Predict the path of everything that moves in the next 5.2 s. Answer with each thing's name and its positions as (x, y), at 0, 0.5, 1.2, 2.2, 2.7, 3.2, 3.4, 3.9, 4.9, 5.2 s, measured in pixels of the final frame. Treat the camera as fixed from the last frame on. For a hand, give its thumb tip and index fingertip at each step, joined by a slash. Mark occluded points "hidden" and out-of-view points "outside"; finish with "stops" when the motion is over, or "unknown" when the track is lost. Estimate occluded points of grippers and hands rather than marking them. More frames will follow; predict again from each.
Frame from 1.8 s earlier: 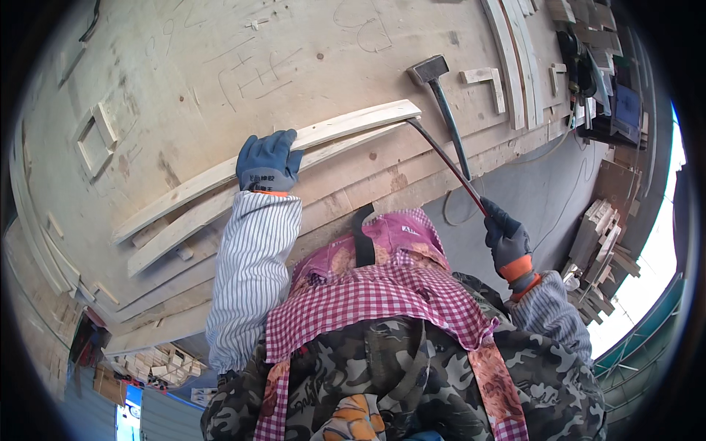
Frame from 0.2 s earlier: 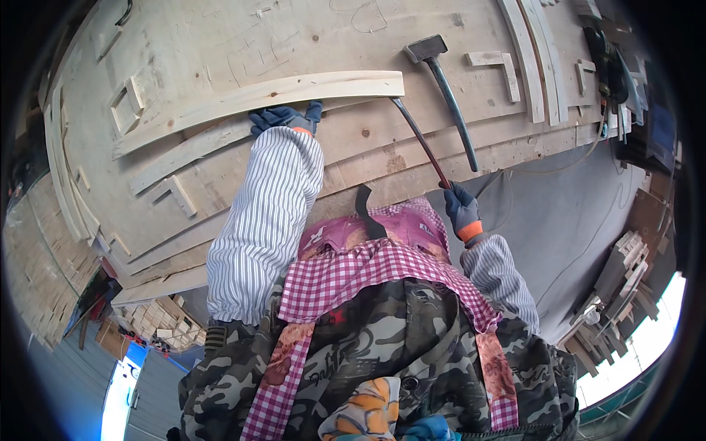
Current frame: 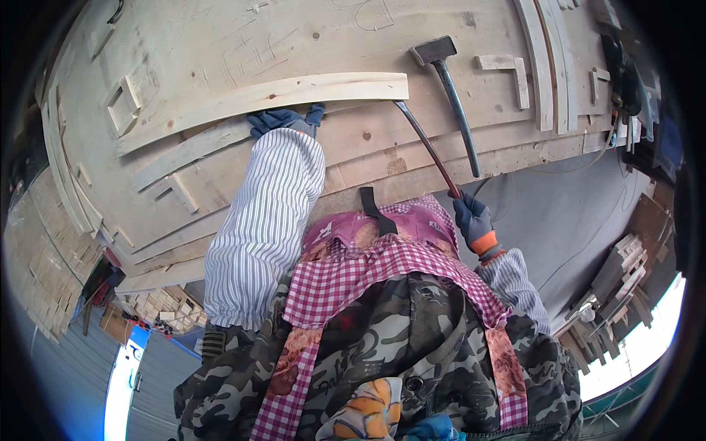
dark red metal pry bar: (429, 147) (433, 148) (445, 142) (441, 136) (438, 141) (455, 138) (480, 139) (462, 115) (382, 111) (407, 35)
long pale wooden slat with knots: hidden hidden hidden hidden (248, 96) (239, 95) (239, 94) (253, 123) (198, 234) (212, 230)
long pale wooden slat: (228, 133) (228, 133) (228, 133) (228, 133) (228, 133) (228, 133) (228, 133) (228, 133) (205, 118) (177, 138)
right hand: (453, 200)/(448, 192) (465, 205)/(462, 195) (466, 199)/(468, 186) (459, 186)/(458, 176) (450, 187)/(455, 168) (474, 176)/(474, 166) (493, 174)/(493, 161) (479, 150)/(478, 142) (398, 139)/(397, 146) (432, 94)/(426, 96)

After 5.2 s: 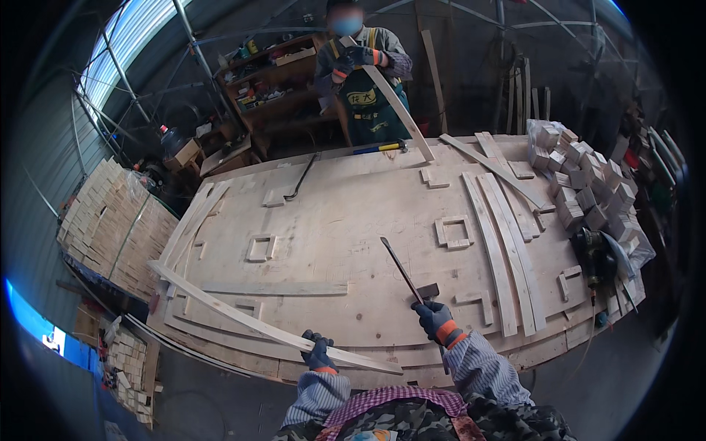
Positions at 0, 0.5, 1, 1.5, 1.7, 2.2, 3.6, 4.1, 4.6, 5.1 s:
dark red metal pry bar: (403, 271) (469, 279) (477, 277) stops
square-headed hammer with blue-grey handle: (431, 302) (431, 302) (433, 321) (434, 315) (438, 314) (445, 321) (446, 304) (481, 304) stops
long pale wooden slat with knots: (268, 331) (292, 339) (320, 344) (325, 353) (334, 347) (355, 335) (359, 340) (367, 329) stops
left hand: (323, 339)/(307, 331) (337, 342)/(324, 338) (345, 341)/(341, 342) (351, 350)/(353, 355) (364, 347)/(366, 351) (382, 342)/(383, 346) (368, 349)/(365, 320) (371, 340)/(365, 315) (378, 338)/(363, 307) (350, 341)/(331, 309)
right hand: (416, 307)/(415, 310) (479, 304)/(482, 299) (441, 360)/(451, 344) (443, 356)/(444, 356) (452, 343)/(456, 345) (471, 349)/(472, 353) (462, 333)/(452, 334) (492, 348)/(491, 344) (497, 340)/(491, 346) (504, 338)/(497, 347)

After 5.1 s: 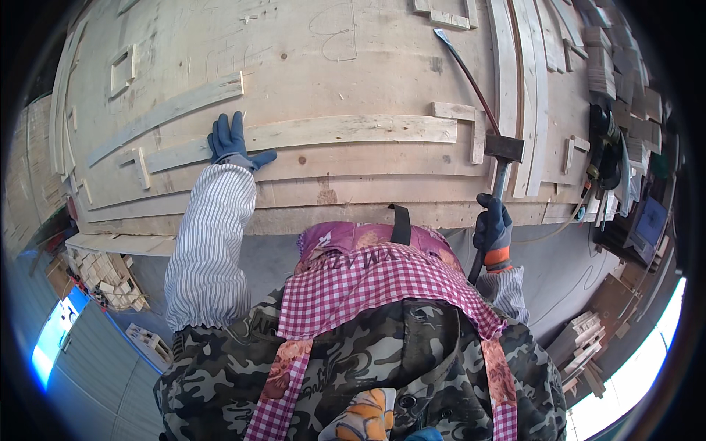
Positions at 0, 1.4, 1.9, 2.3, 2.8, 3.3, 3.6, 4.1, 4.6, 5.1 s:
square-headed hammer with blue-grey handle: (500, 181) (408, 146) (419, 142) (418, 136) (300, 104) (306, 108) (322, 107) (331, 105) (333, 112) (348, 153)
long pale wooden slat with knots: (296, 132) (309, 120) stops
left hand: (270, 156)/(235, 113) (279, 150)/(245, 106) (280, 147)/(246, 105) (281, 150)/(249, 106) (281, 146)/(251, 103) (283, 148)/(253, 101) (283, 146)/(254, 100) (283, 145)/(253, 99) (287, 142)/(258, 98) (302, 144)/(271, 102)
right hand: (494, 196)/(479, 197) (415, 163)/(419, 171) (423, 165)/(426, 167) (424, 159)/(424, 164) (326, 119)/(340, 121) (332, 128)/(347, 127) (339, 120)/(355, 121) (351, 125)/(367, 122) (346, 134)/(350, 135) (360, 180)/(368, 182)

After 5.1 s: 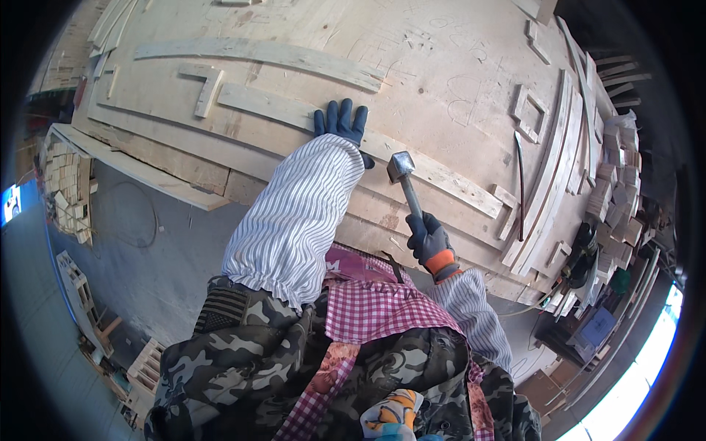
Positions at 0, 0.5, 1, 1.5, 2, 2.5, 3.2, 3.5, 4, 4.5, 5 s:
square-headed hammer with blue-grey handle: (408, 190) (413, 228) (441, 200) (525, 169) stops
long pale wooden slat with knots: (375, 144) (375, 144) (375, 144) (375, 144) (339, 142) (366, 102) (406, 118) (381, 86) (435, 89) (499, 106) (499, 24)
long yellowish wooden slat: (540, 1) (540, 1) (540, 1) (540, 1) (540, 1) (540, 1) (540, 1) (540, 1) (540, 1) outside (454, 27)
left hand: (369, 162)/(360, 110) (327, 163)/(327, 126) (309, 162)/(300, 134) (304, 152)/(298, 129) (292, 191)/(284, 173) (303, 177)/(298, 163) (320, 175)/(314, 160) (324, 162)/(322, 150) (300, 54)/(291, 25) (310, 39)/(301, 28) (319, 126)/(321, 131)
right hand: (411, 216)/(410, 220) (401, 243)/(400, 244) (430, 215)/(424, 217) (450, 185)/(458, 163) (436, 211)/(448, 192) (436, 235)/(455, 216) (438, 247)/(454, 234) (433, 211)/(447, 201) (444, 227)/(460, 222) (456, 226)/(468, 225) (470, 154)/(479, 157)

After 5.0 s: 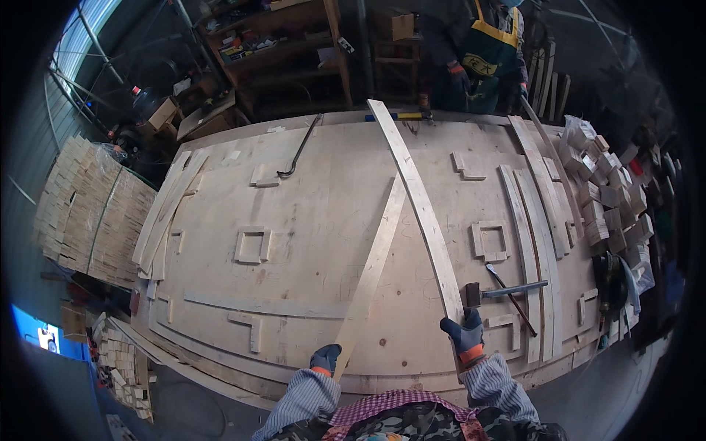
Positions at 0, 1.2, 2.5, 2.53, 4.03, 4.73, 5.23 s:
long pale wooden slat with knots: (420, 202) (446, 278) (442, 323) (442, 323) (437, 294) (456, 318) (478, 331)
long yellowish wooden slat: (373, 265) (318, 253) (386, 259) (393, 243) (391, 216) stops
left hand: (336, 345)/(339, 347) (312, 370)/(316, 367) (377, 363)/(388, 362) (376, 367)/(386, 366) (354, 367)/(357, 366) (347, 366)/(353, 367) (367, 364)/(368, 360)
right hand: (443, 322)/(455, 316) (469, 346)/(479, 337) (470, 326)/(457, 326) (493, 302)/(477, 302) (463, 394)/(480, 376) (489, 395)/(489, 375) (530, 382)/(507, 366)

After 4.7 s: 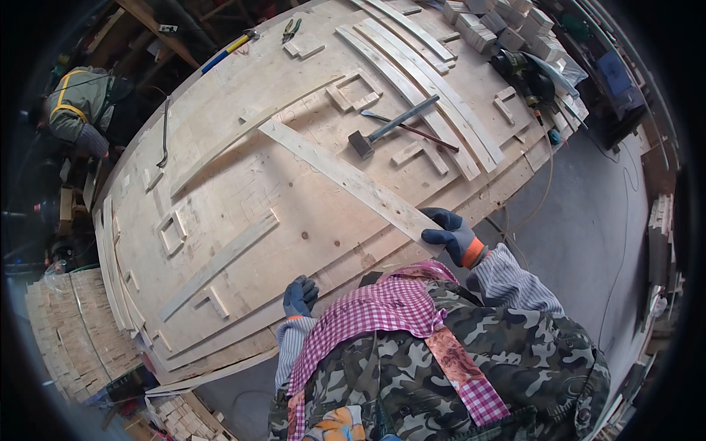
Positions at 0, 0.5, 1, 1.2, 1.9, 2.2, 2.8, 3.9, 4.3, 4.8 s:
long pale wooden slat with knots: (344, 175) (347, 173) (317, 196) (307, 203) (306, 192) (306, 191) (313, 200) (423, 152) (318, 224) (277, 280)
left hand: (294, 278)/(304, 276) (293, 265)/(300, 261) (329, 247)/(341, 235) (319, 242)/(345, 230) (343, 238)/(356, 230) (348, 234)/(361, 233) (345, 236)/(361, 228) (309, 258)/(317, 246) (297, 262)/(306, 250) (287, 284)/(295, 274)
right hand: (426, 233)/(418, 212) (445, 196)/(405, 191) (384, 264)/(372, 223) (368, 284)/(355, 250) (372, 284)/(365, 260) (378, 279)/(370, 256) (379, 287)/(381, 228) (620, 202)/(602, 171) (493, 215)/(482, 182) (381, 255)/(362, 246)

